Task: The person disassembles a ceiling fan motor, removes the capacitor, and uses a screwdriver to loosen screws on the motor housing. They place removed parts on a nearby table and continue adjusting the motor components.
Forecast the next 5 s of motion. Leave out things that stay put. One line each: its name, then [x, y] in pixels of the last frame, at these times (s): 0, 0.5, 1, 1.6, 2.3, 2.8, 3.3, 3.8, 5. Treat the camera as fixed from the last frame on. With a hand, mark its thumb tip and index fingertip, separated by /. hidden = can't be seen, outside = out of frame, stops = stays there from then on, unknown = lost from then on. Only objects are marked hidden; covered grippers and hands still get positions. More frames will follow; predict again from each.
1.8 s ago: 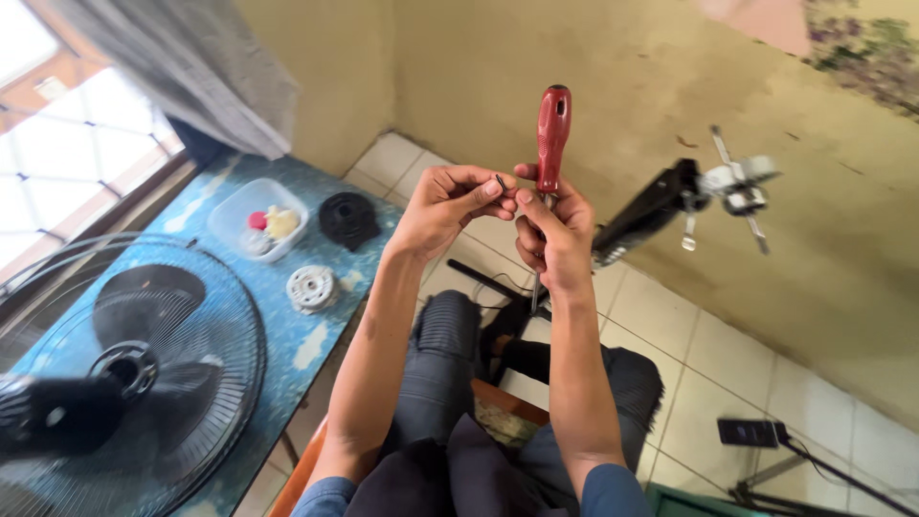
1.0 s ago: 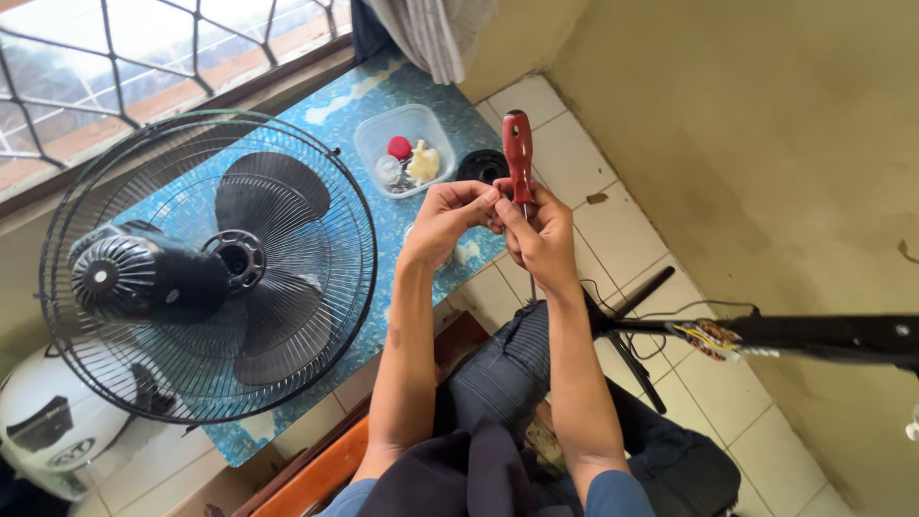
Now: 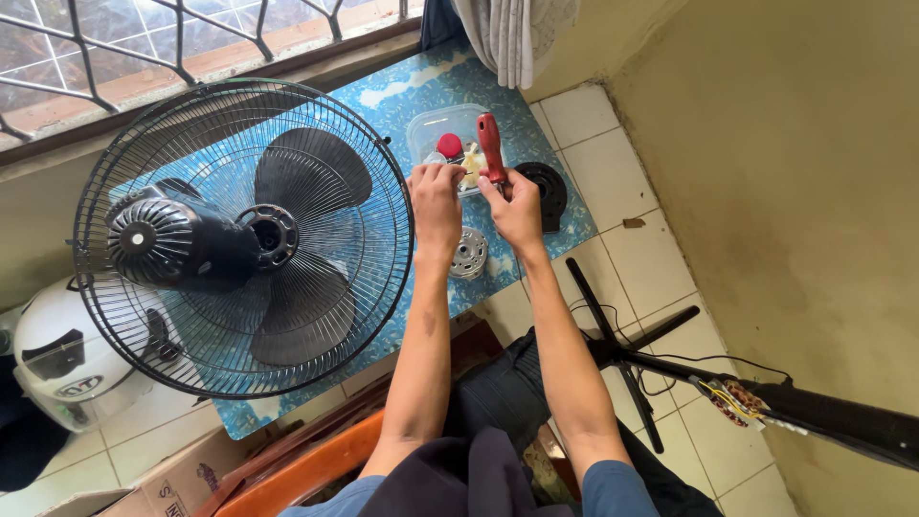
red-handled screwdriver: [500, 182] [505, 184] [571, 212] [889, 490] outside outside outside outside outside
small screw: [489, 183] [462, 165] hidden hidden hidden hidden hidden hidden hidden
left hand: [459, 177]/[463, 170] [448, 194]/[457, 166] [567, 197]/[571, 177] [872, 424]/[904, 398] outside outside outside outside outside
right hand: [482, 181]/[481, 175] [487, 181]/[488, 174] [567, 204]/[554, 209] [878, 452]/[881, 454] outside outside outside outside outside

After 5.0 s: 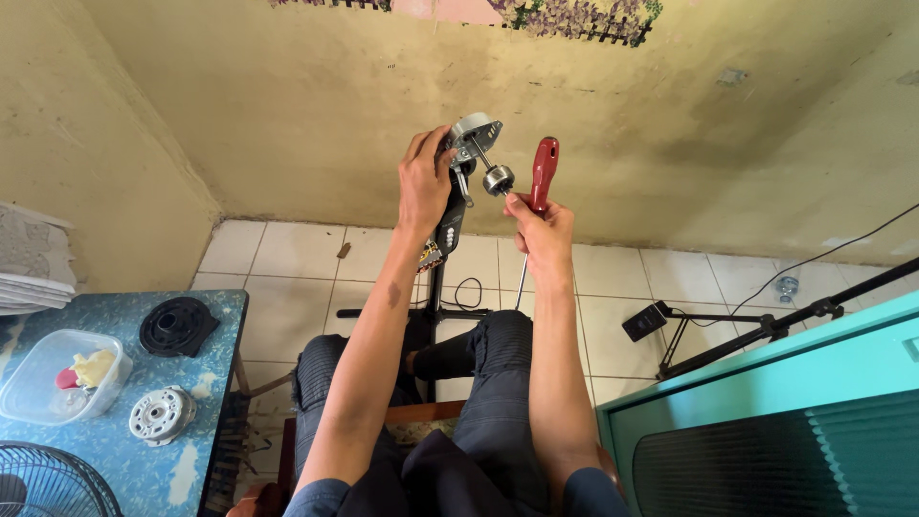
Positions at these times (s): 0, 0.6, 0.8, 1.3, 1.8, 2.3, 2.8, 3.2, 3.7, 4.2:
red-handled screwdriver: [536, 214] [532, 224] [529, 228] [541, 240] [472, 254] [291, 317] [214, 314] [210, 311] [198, 323] [196, 329]
metal rotor with shaft: [498, 180] [495, 188] [494, 191] [493, 209] [412, 239] [225, 317] [160, 322] [164, 313] [159, 323] [143, 328]
clear plastic parts container: [66, 376] [66, 376] [66, 376] [66, 376] [66, 376] [66, 376] [66, 376] [61, 361] [52, 363] [52, 363]
left hand: [450, 150]/[447, 126] [445, 148]/[443, 124] [445, 146]/[444, 123] [433, 177]/[420, 170] [374, 225]/[382, 218] [181, 302]/[183, 291] [148, 366]/[112, 362] [132, 370]/[120, 359] [119, 368]/[94, 359] [139, 366]/[122, 353]
right hand: [512, 196]/[509, 200] [508, 207]/[506, 210] [508, 210]/[504, 212] [517, 222]/[515, 225] [445, 242]/[444, 242] [270, 316]/[266, 322] [187, 319]/[193, 323] [183, 316]/[192, 319] [171, 330]/[178, 333] [171, 333]/[178, 330]

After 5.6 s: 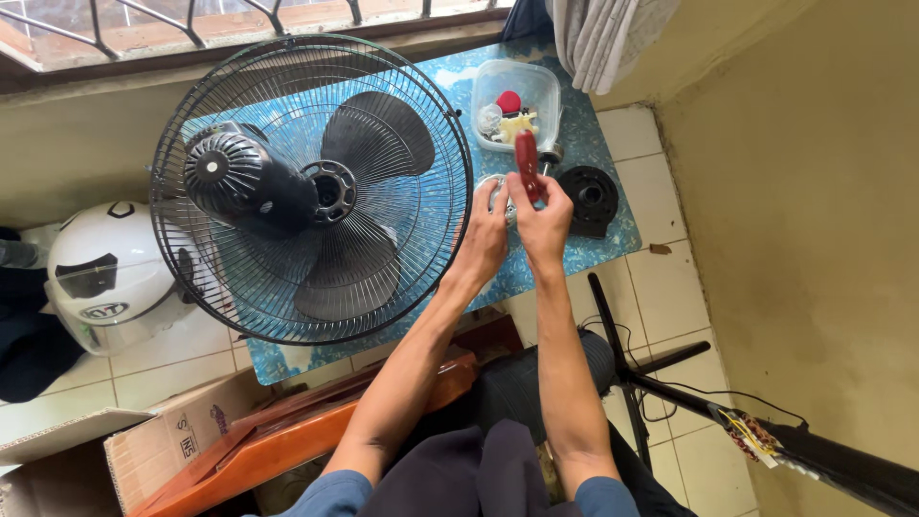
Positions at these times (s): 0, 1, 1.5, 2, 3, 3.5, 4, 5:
red-handled screwdriver: [533, 198] [489, 184] [466, 196] [477, 210] [600, 207] [818, 395] outside outside
black fan cage with blades and motor cover: [324, 192] [331, 200] [305, 197] [300, 202] [323, 183] stops
left hand: [494, 223]/[505, 179] [445, 229]/[432, 169] [419, 241]/[409, 181] [406, 246]/[402, 188] [534, 244]/[533, 237] [702, 407]/[690, 386] outside outside
right hand: [511, 177]/[519, 178] [467, 180]/[480, 162] [445, 193]/[458, 180] [443, 207]/[464, 184] [555, 247]/[553, 227] [759, 379]/[743, 357] outside outside

